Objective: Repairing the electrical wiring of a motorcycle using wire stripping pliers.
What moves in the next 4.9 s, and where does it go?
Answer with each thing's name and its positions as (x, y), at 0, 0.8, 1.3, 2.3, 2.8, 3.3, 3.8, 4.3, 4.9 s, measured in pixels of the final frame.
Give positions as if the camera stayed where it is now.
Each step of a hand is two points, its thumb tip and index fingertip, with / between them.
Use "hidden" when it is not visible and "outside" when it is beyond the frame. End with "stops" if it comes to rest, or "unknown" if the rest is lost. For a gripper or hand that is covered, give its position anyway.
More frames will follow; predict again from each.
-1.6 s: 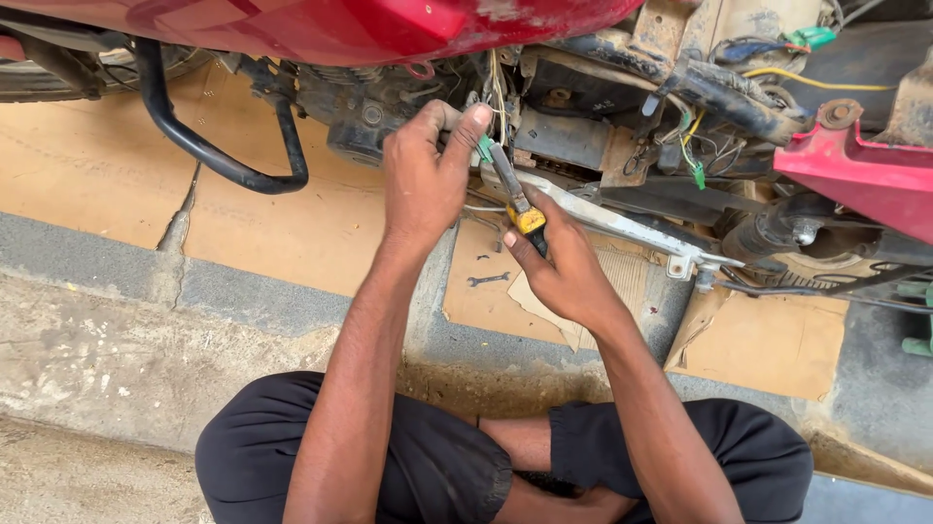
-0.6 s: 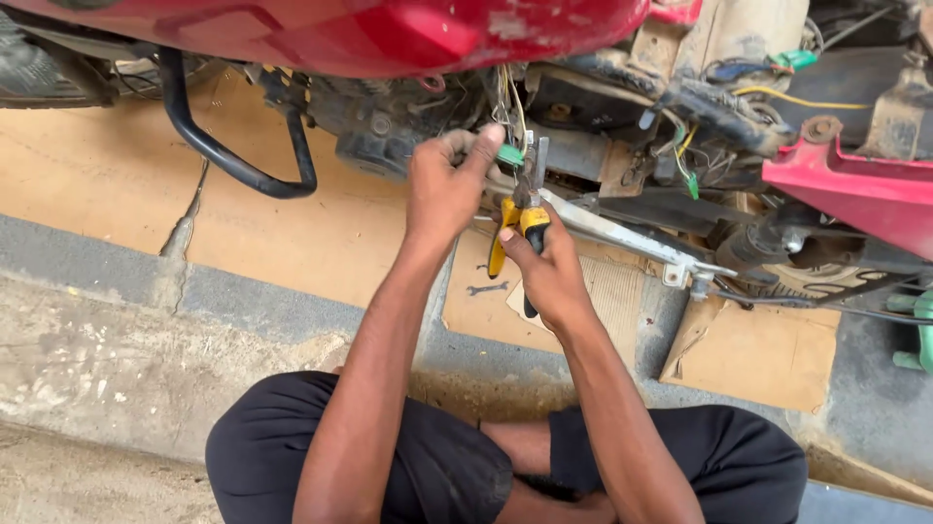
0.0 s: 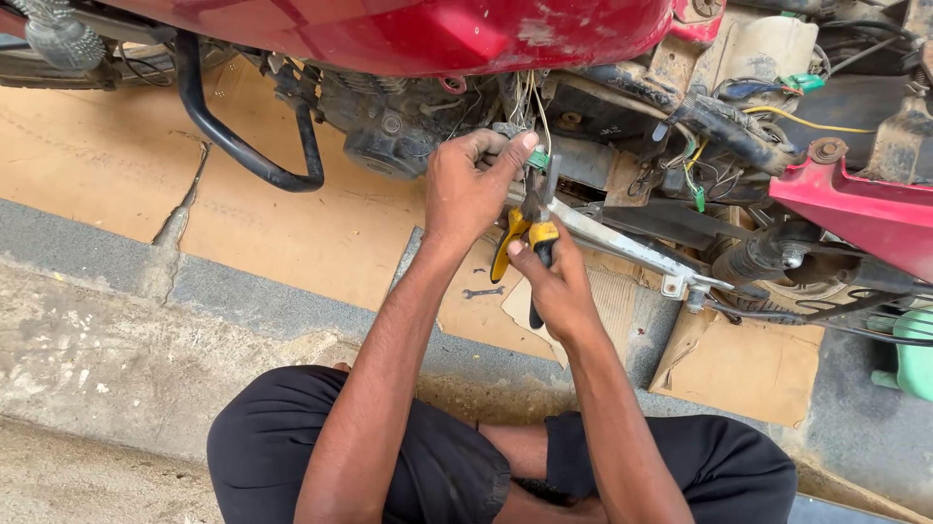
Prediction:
yellow and black pliers: (531, 226) (538, 240) (540, 244) (547, 248) (555, 247) (592, 265) (563, 289) (531, 319) (530, 314)
wire bundle with green connectors: (531, 138) (522, 140) (513, 144) (516, 149) (524, 148) (510, 160) (516, 147) (507, 140) (500, 139)
left hand: (533, 138)/(519, 164) (519, 137)/(504, 165) (511, 146)/(493, 163) (519, 160)/(494, 182) (526, 160)/(510, 176) (517, 170)/(492, 167) (507, 168)/(506, 159) (506, 163)/(504, 162) (503, 161)/(497, 150)
right hand: (509, 245)/(519, 209) (518, 253)/(545, 216) (526, 261)/(545, 212) (534, 258)/(555, 230) (530, 260)/(552, 249) (571, 262)/(583, 260) (545, 302)/(551, 279) (522, 325)/(508, 320) (520, 322)/(513, 328)

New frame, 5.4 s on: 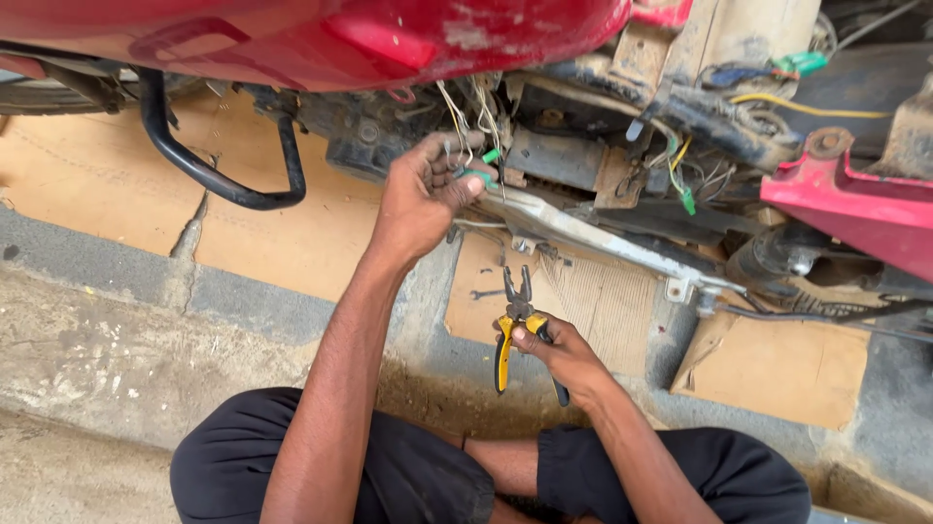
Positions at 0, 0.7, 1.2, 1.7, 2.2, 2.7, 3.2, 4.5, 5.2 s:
yellow and black pliers: (520, 323) (539, 312) (538, 316) (533, 315) (519, 290) (470, 240) (451, 231) (442, 226) (448, 221)
wire bundle with green connectors: (475, 148) (474, 142) (469, 146) (465, 139) (466, 139) (440, 143) stops
left hand: (479, 179)/(479, 136) (486, 171)/(485, 139) (459, 148)/(448, 125) (448, 152)/(442, 161) (436, 164)/(436, 157) (410, 164)/(416, 157) (406, 170)/(396, 167) (397, 181)/(392, 172) (388, 188)/(389, 174)
right hand: (513, 333)/(506, 329) (539, 309)/(517, 321) (532, 309)/(522, 323) (521, 321)/(518, 324) (502, 307)/(499, 289) (450, 265)/(464, 237) (432, 255)/(447, 226) (421, 250)/(447, 204) (425, 244)/(448, 196)

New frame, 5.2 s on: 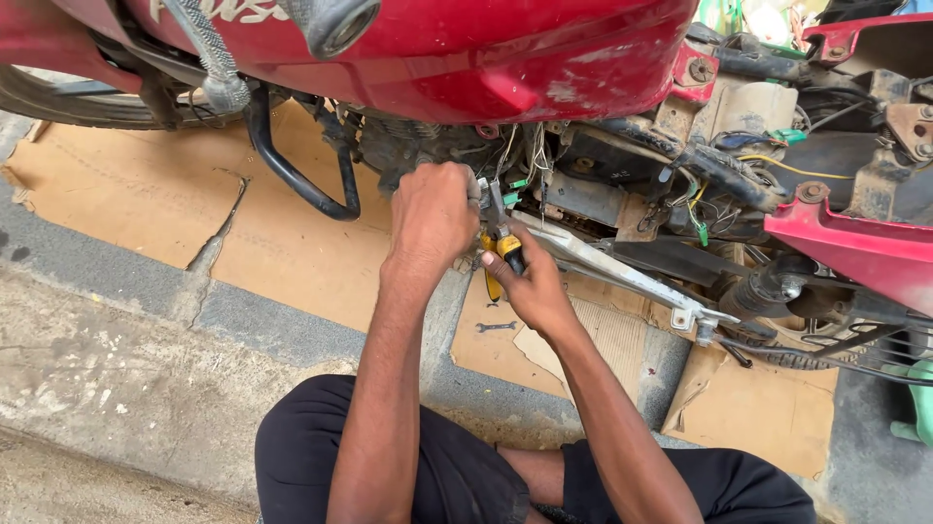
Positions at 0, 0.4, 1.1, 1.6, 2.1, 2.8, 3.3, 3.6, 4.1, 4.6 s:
yellow and black pliers: (500, 243) (499, 239) (507, 248) (515, 255) (520, 258) (526, 257) (530, 245) stops
wire bundle with green connectors: (510, 175) (510, 175) (516, 177) (522, 180) (525, 181) (535, 189) (537, 179) stops
left hand: (464, 207)/(466, 197) (467, 211)/(468, 200) (474, 206)/(475, 195) (513, 214)/(495, 212) (512, 218)/(505, 204) (524, 206)/(516, 204) (526, 199)/(517, 199) (523, 203)/(515, 201) (518, 207)/(508, 205) (515, 212)/(506, 207)
right hand: (481, 260)/(498, 224) (479, 256)/(497, 222) (481, 256)/(492, 238) (486, 258)/(491, 264) (479, 265)/(489, 271) (503, 249)/(498, 252) (504, 247)/(501, 243) (507, 246)/(508, 239) stops

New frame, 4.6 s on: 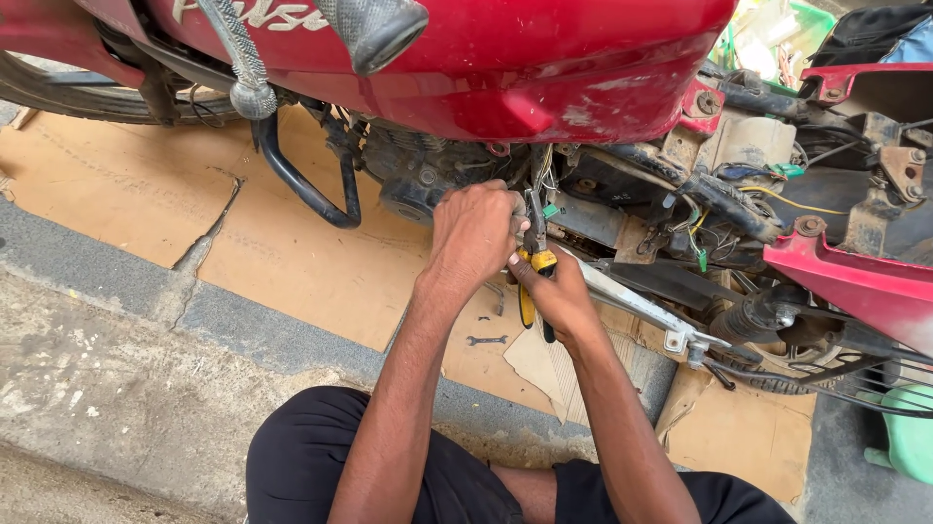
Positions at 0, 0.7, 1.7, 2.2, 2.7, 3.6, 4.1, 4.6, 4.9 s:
yellow and black pliers: (536, 259) (537, 260) (527, 266) (524, 273) (517, 266) (518, 261) (521, 352) (529, 371) (531, 371)
left hand: (521, 224)/(512, 218) (519, 220)/(520, 218) (516, 233)/(508, 220) (522, 213)/(507, 220) (524, 215)/(510, 222) (501, 217)/(499, 211) (482, 221)/(486, 175) (523, 217)/(507, 189) (512, 192)/(519, 198)
right hand: (509, 258)/(510, 257) (508, 258)/(510, 253) (493, 276)/(498, 277) (491, 272)/(497, 281) (494, 262)/(491, 276) (497, 269)/(494, 272) (502, 360)/(497, 347) (522, 374)/(510, 365) (517, 369)/(504, 363)

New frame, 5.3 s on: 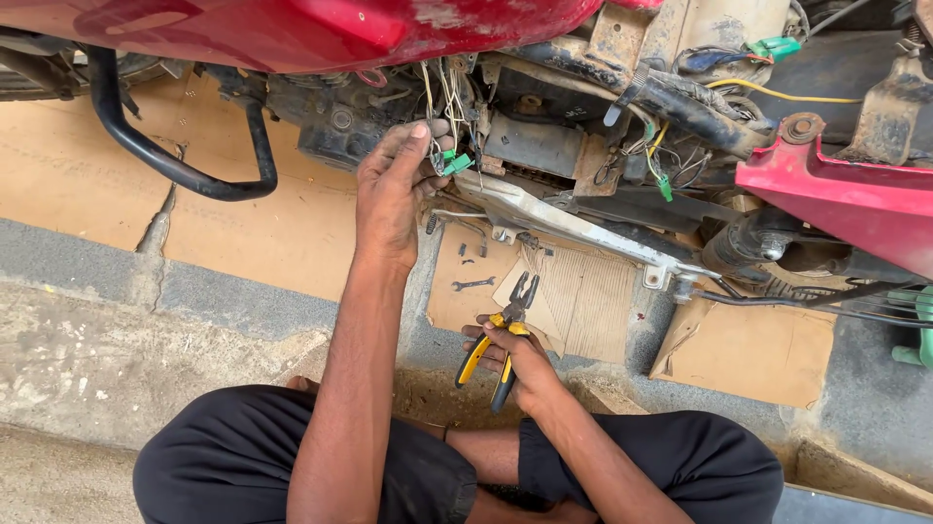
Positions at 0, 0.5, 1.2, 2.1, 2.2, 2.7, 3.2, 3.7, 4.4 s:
left hand: (420, 130)/(436, 132) (414, 142)/(427, 134) (421, 141)/(436, 142) (426, 140)/(439, 141) (431, 140)/(441, 141) (453, 147)/(429, 136) (437, 146)/(422, 147) (446, 156)/(432, 144) (444, 153)/(438, 136)

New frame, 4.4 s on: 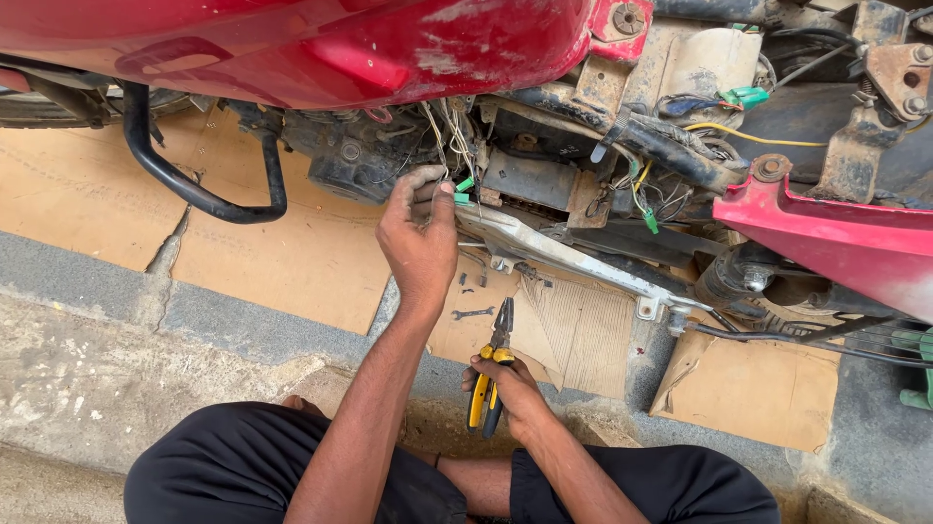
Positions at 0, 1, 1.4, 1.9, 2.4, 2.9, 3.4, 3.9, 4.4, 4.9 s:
yellow and black pliers: (494, 355) (495, 358) (495, 354) (520, 267) (512, 241) (509, 237) (510, 234) (511, 233) (521, 231) (522, 227)
left hand: (445, 187)/(441, 172) (438, 192)/(445, 181) (442, 193)/(442, 178) (447, 203)/(444, 186) (442, 211)/(438, 185) (439, 209)/(423, 168) (442, 194)/(440, 192) (430, 206)/(430, 175) (443, 200)/(435, 180) (441, 214)/(436, 191)
right hand: (475, 361)/(474, 364) (475, 363)/(474, 368) (474, 360)/(472, 360) (488, 275)/(501, 268) (491, 253)/(508, 222) (494, 248)/(509, 237) (478, 248)/(482, 232) (472, 239)/(488, 214) (485, 236)/(505, 208) (492, 232)/(511, 204)

